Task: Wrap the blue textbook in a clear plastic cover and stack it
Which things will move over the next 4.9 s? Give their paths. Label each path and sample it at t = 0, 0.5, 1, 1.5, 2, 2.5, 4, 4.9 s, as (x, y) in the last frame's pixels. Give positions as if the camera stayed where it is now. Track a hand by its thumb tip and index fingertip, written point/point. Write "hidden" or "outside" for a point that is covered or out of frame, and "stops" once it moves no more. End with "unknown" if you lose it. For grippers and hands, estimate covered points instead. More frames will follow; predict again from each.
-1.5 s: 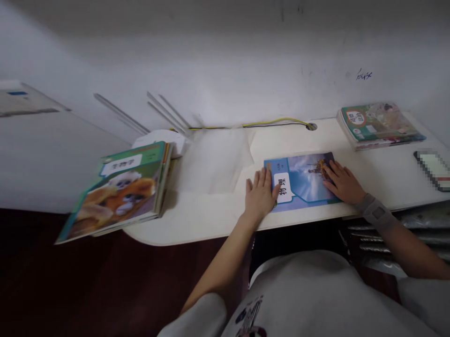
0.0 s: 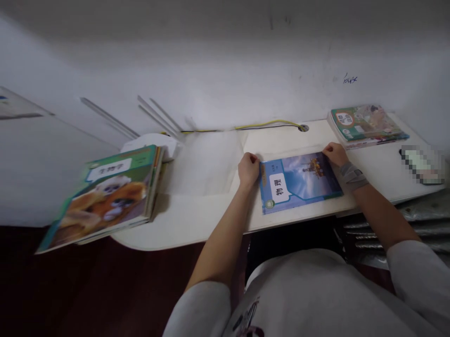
left hand: (256, 161)/(257, 160) (268, 164)/(262, 152) (297, 185)/(296, 170) (269, 168)/(259, 162) (259, 157)/(258, 158) (260, 161)/(254, 150) (262, 155)/(259, 161) (290, 155)/(289, 156)
right hand: (325, 151)/(324, 153) (323, 150)/(320, 148) (286, 183)/(282, 169) (316, 159)/(320, 151) (317, 148)/(315, 150) (319, 149)/(315, 143) (318, 147)/(321, 153) (299, 160)/(298, 157)

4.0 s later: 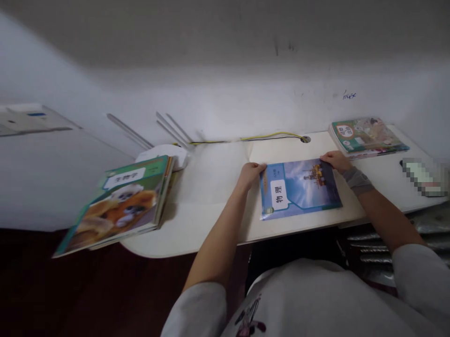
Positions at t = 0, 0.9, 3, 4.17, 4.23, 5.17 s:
blue physics textbook in clear cover: (300, 188) (301, 189) (299, 189) (309, 203) (309, 204) (370, 185)
left hand: (266, 166)/(263, 172) (292, 166)/(291, 167) (269, 175)/(270, 182) (276, 181)/(274, 183) (276, 179)/(274, 181) (309, 207)/(292, 166)
right hand: (320, 158)/(322, 164) (301, 170)/(300, 167) (310, 155)/(312, 156) (297, 172)/(303, 175) (298, 170)/(305, 176) unknown

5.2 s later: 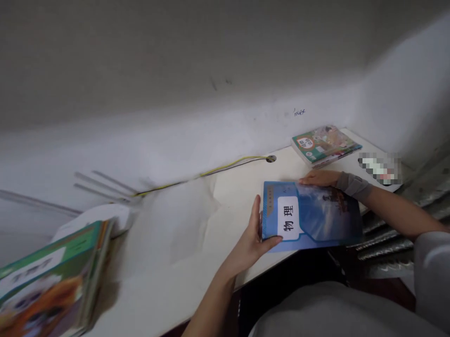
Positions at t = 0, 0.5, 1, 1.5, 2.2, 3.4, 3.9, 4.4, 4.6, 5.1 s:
blue physics textbook in clear cover: (311, 215) (335, 132) (325, 132) (321, 135) (299, 159) stops
green biology textbook with monkeys: (44, 286) (44, 286) (44, 286) (44, 286) (44, 286) (44, 286) (18, 317) (47, 279) (59, 263) (237, 227)
clear plastic book cover: (169, 234) (169, 234) (169, 234) (169, 234) (178, 225) (234, 229) (248, 224) (252, 228) (250, 223) (254, 219)
left hand: (280, 236)/(256, 195) (300, 157)/(289, 142) (306, 146)/(295, 136) (304, 149)/(294, 142) (170, 230)/(143, 232) (229, 257)/(224, 229) (93, 293)/(56, 306) unknown

